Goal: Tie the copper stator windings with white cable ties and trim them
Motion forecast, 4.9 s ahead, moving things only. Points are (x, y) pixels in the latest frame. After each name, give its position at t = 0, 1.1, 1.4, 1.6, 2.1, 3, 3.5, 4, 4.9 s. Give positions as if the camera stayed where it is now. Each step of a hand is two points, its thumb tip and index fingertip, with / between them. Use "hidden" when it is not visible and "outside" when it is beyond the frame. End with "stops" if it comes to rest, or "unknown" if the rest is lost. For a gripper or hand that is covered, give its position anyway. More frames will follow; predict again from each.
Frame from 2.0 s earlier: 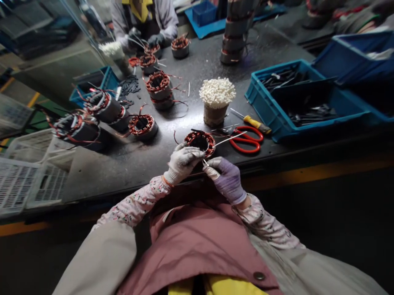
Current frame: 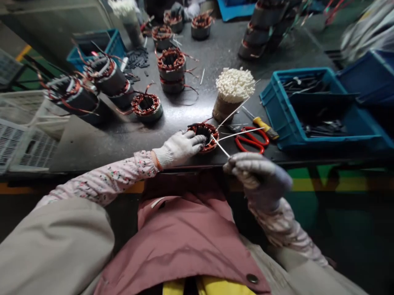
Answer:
copper-wound stator: (203, 137) (204, 136) (203, 134) (203, 132) (201, 134) (195, 143) (196, 142) (195, 143) (190, 138)
red-handled scissors: (247, 138) (247, 138) (247, 138) (247, 138) (247, 138) (246, 167) (224, 169) (230, 167) (227, 157)
white cable tie: (221, 147) (204, 153) (207, 150) (208, 150) (211, 158) (209, 170) (209, 170) hidden hidden
left hand: (196, 149)/(203, 148) (202, 145)/(205, 136) (204, 145)/(206, 143) (204, 145)/(206, 143) (205, 147)/(208, 143) (194, 162)/(199, 149) (195, 159)/(199, 149) (192, 160)/(197, 150) (195, 153)/(211, 148)
right hand: (235, 167)/(238, 166) (207, 161)/(205, 160) (206, 151)/(206, 153) (203, 150)/(204, 152) (213, 162)/(215, 169) (243, 164)/(240, 151) (222, 169)/(217, 156) (227, 162)/(223, 148) (222, 152)/(219, 140)

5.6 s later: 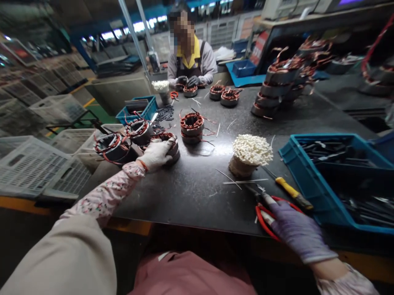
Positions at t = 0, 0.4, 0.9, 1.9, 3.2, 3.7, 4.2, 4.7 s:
copper-wound stator: (192, 125) (195, 123) (202, 146) (205, 191) (211, 189) stops
white cable tie: hidden hidden hidden (228, 208) (213, 202) stops
left hand: (170, 156)/(174, 138) (201, 132)/(194, 125) (200, 172)/(197, 160) (195, 206)/(204, 192) (210, 205)/(212, 187) (210, 204)/(215, 204) (211, 206)/(215, 205) (212, 211)/(215, 207)
right hand: (267, 210)/(263, 198) (263, 171)/(272, 161) (252, 163)/(252, 158) (244, 254)/(239, 254) (218, 233)/(216, 232) (212, 212)/(213, 215) (211, 205)/(213, 205) (224, 197)/(218, 207)

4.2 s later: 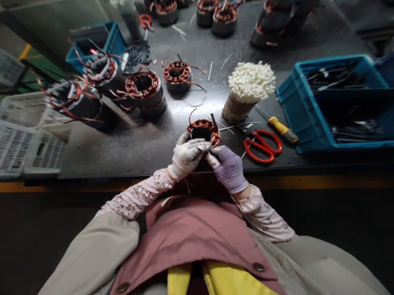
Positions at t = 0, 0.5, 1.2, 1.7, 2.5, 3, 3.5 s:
copper-wound stator: (203, 135) (203, 137) (205, 139) (208, 141) stops
white cable tie: (208, 152) (211, 150) (255, 135) stops
white cable tie: hidden hidden hidden (236, 153) (218, 174) (213, 158) (215, 159)
left hand: (205, 150)/(209, 150) (207, 155)/(209, 152) (187, 142)/(200, 141) (200, 157)/(212, 155) (208, 156)/(210, 146) (212, 154)/(212, 152) (211, 154)/(214, 154)
right hand: (205, 150)/(207, 150) (219, 135)/(214, 147) (261, 81)/(260, 77) (256, 188)/(248, 186) (232, 205)/(227, 204) (216, 168)/(214, 167) (212, 162)/(213, 165)

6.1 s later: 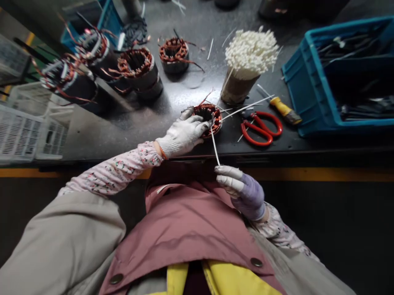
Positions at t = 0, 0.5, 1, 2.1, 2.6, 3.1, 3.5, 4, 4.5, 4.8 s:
copper-wound stator: (206, 120) (205, 121) (205, 121) (203, 117) (202, 120) (200, 127) (197, 128) (198, 126) (195, 122) (195, 122)
red-handled scissors: (257, 126) (257, 126) (257, 126) (257, 126) (257, 126) (251, 135) (236, 157) (241, 150) (240, 139) (238, 139)
white cable tie: (215, 148) (210, 155) (205, 135) (213, 135) (217, 143) (220, 149) (220, 149) hidden hidden hidden
left hand: (201, 141)/(209, 125) (203, 139)/(208, 126) (203, 137)/(206, 119) (205, 134)/(210, 135) (208, 143)/(208, 139) (199, 144)/(203, 134) (197, 146)/(202, 135) (194, 144)/(200, 135) (201, 145)/(214, 128) (199, 142)/(215, 125)
right hand: (225, 183)/(217, 180) (222, 186)/(214, 181) (209, 154)/(204, 151) (205, 134)/(210, 134) (216, 97)/(214, 115) (251, 136)/(251, 122) (233, 157)/(229, 141) (238, 150)/(236, 135) (235, 136)/(234, 123) (232, 135)/(229, 123)

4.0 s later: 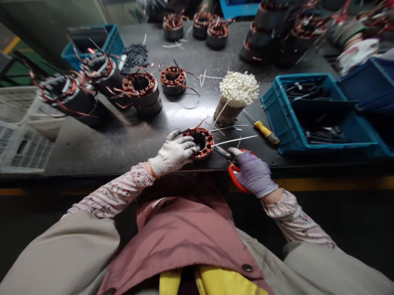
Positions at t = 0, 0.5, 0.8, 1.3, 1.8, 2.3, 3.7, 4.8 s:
copper-wound stator: (198, 143) (196, 139) (196, 139) (165, 107) (145, 59) (135, 70) stops
copper-wound stator: (173, 80) (173, 80) (173, 80) (173, 80) (173, 80) (183, 105) (196, 138) (201, 137)
red-handled scissors: (235, 166) (234, 155) (232, 155) (248, 164) (254, 153) (253, 148) stops
white cable tie: hidden hidden hidden hidden hidden hidden (254, 108) (207, 167)
left hand: (193, 159)/(199, 151) (199, 160)/(211, 145) (198, 157)/(212, 142) (173, 128)/(171, 94) (166, 85)/(169, 59) (186, 118)/(190, 109) (188, 153)/(191, 145) (200, 155)/(204, 138)
right hand: (232, 165)/(230, 151) (229, 152)/(227, 140) (226, 151)/(223, 140) (242, 158)/(240, 149) (250, 153)/(252, 142) (240, 110)/(248, 98) (266, 110)/(258, 105) (215, 190)/(217, 189)

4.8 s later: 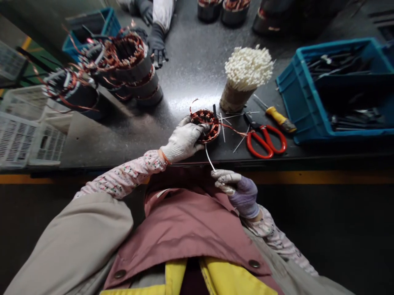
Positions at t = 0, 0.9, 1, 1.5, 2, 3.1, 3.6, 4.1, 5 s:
white cable tie: (210, 159) (208, 145) (209, 144) (208, 142) (207, 149) (248, 136) stops
white cable tie: hidden hidden hidden hidden hidden hidden hidden (228, 146) (206, 146)
right hand: (217, 182)/(219, 182) (208, 153)/(209, 152) (209, 151)/(209, 152) (204, 145)/(206, 147) (210, 153)/(212, 155) (246, 86)/(247, 76) (252, 64)/(250, 58) (253, 174)/(247, 167) (210, 154)/(208, 154)

